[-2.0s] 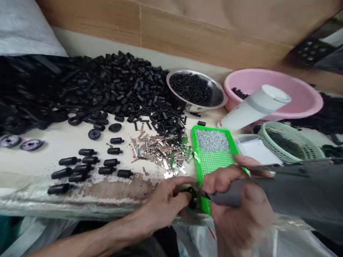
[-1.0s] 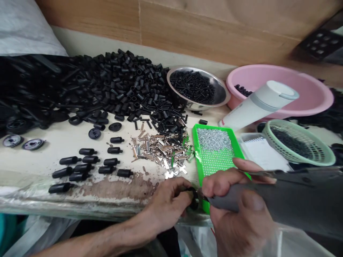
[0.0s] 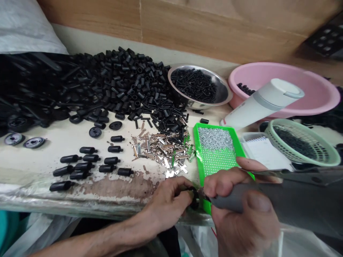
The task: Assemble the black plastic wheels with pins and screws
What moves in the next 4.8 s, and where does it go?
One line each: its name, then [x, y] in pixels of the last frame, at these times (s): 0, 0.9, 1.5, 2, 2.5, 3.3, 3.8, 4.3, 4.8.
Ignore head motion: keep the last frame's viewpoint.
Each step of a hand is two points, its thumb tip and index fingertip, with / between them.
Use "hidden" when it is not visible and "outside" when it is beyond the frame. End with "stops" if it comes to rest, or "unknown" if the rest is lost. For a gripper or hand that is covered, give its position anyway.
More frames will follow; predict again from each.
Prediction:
black wheel assembly with long handle: [195, 198] [195, 204] [193, 201] [170, 187] [160, 185] [149, 185] [146, 191] [151, 191] [148, 185]
left hand: [193, 194]/[200, 199] [194, 196]/[202, 197] [179, 202]/[195, 185] [170, 198]/[184, 185] [159, 195]/[171, 179] [145, 190]/[155, 175] [147, 181]/[150, 193] [148, 179]/[161, 175] [147, 179]/[158, 172]
right hand: [248, 187]/[243, 162] [250, 191]/[236, 169] [285, 176]/[291, 158] [178, 194]/[185, 174] [165, 191]/[172, 171] [154, 190]/[154, 166] [157, 193]/[154, 173] [151, 195]/[156, 174] [151, 190]/[156, 171]

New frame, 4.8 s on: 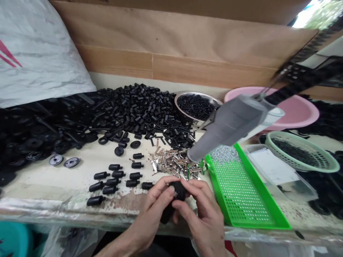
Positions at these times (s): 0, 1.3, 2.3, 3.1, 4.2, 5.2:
grey hanging electric screwdriver: [229, 127] [229, 127] [342, 182] [317, 183] [314, 183] [339, 214]
black wheel assembly with long handle: [176, 193] [182, 191] [200, 202] [209, 202] stops
left hand: [175, 187]/[181, 182] [183, 197]/[184, 180] [206, 208]/[206, 204] [215, 207]/[214, 209] [213, 208]/[215, 207] [213, 210]/[215, 209]
right hand: [179, 197]/[182, 181] [190, 194]/[186, 202] [260, 172]/[267, 165] [258, 173]/[260, 167] [250, 173]/[254, 166] [259, 195]/[255, 180]

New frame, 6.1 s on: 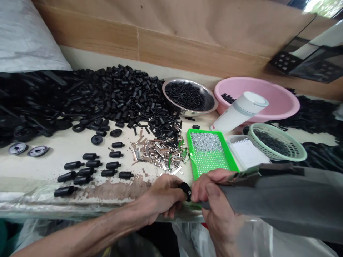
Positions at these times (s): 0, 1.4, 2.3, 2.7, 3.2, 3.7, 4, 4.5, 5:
grey hanging electric screwdriver: [279, 196] [191, 150] stops
black plastic wheel disc: [116, 133] [116, 133] hidden hidden [108, 126] [112, 166] [114, 164] [115, 169] [114, 173]
small flat metal pin: hidden hidden hidden hidden hidden [129, 165] [135, 156] [110, 173] [103, 184]
left hand: [187, 197]/[189, 200] outside [113, 134]/[119, 135] [122, 132]/[126, 130] [113, 121]/[114, 124] [110, 153]/[118, 157] [107, 160]/[119, 155] [112, 173]/[122, 164] [114, 174]/[124, 165]

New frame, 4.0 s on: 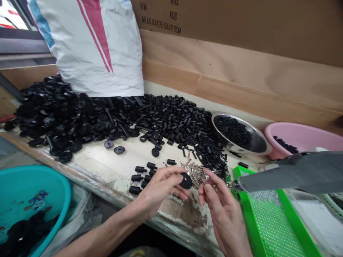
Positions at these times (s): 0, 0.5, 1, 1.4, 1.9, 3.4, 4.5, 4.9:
black plastic wheel disc: [185, 181] [188, 186] [192, 190] [192, 202] [201, 205] [192, 199] [198, 223] [212, 218]
small flat metal pin: [206, 180] [193, 189] [190, 197] [198, 197] [206, 197] [197, 199] [190, 222] [203, 216]
left hand: [185, 176]/[189, 173] [189, 189]/[195, 183] [191, 190]/[195, 185] [197, 193]/[201, 193] [201, 206]/[206, 196] [195, 198]/[195, 193] [184, 210]/[192, 202] [184, 199]/[191, 200]
right hand: [207, 185]/[204, 174] [201, 192]/[198, 176] [200, 203]/[190, 196] [201, 202]/[196, 200] [209, 204]/[207, 204] [199, 202]/[194, 198] [204, 228]/[202, 226] [218, 222]/[218, 222]

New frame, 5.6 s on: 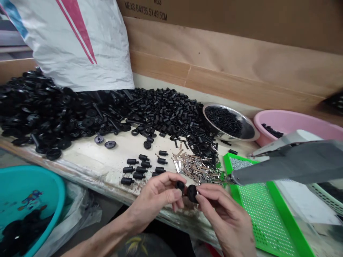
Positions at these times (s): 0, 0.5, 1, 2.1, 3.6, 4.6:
black plastic wheel disc: [192, 193] [203, 186] [191, 184] [192, 197] [192, 205] [192, 206]
black cylinder with pin: [180, 186] [181, 188] [178, 192] [180, 205] [185, 208] [186, 207]
left hand: [182, 188]/[186, 181] [183, 190]/[184, 182] [178, 191]/[186, 189] [183, 200]/[189, 205] [187, 206]/[186, 202] [189, 208]/[190, 209]
right hand: [200, 197]/[197, 196] [208, 189]/[209, 186] [197, 184]/[195, 182] [198, 196]/[197, 195] [197, 210]/[191, 197] [197, 214]/[190, 199]

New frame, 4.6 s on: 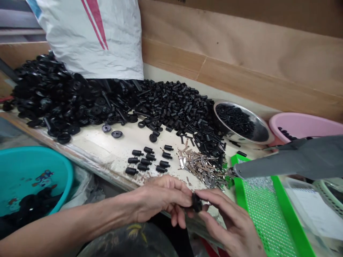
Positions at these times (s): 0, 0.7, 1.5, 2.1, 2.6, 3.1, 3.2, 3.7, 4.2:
black plastic wheel disc: [197, 202] [193, 192] [189, 194] [186, 188] [186, 189] [186, 191] [185, 192] [184, 191] [182, 186]
black cylinder with pin: [190, 203] [187, 193] [183, 194] [179, 186] [177, 188] [178, 190] [178, 191] [176, 191] [175, 186]
left hand: [193, 204]/[194, 205] [187, 196]/[187, 196] [188, 205]/[188, 196] [176, 193]/[184, 189] [177, 197]/[183, 190] [184, 200]/[187, 197] [183, 199]/[184, 200] [181, 199]/[181, 194] [177, 194]/[181, 190]
right hand: [200, 211]/[195, 195] [195, 198]/[192, 186] [192, 201]/[189, 188] [189, 195]/[188, 184] [186, 196]/[185, 185] [188, 197]/[187, 185] [187, 198]/[185, 186] [186, 197]/[184, 185] [186, 193]/[184, 182]

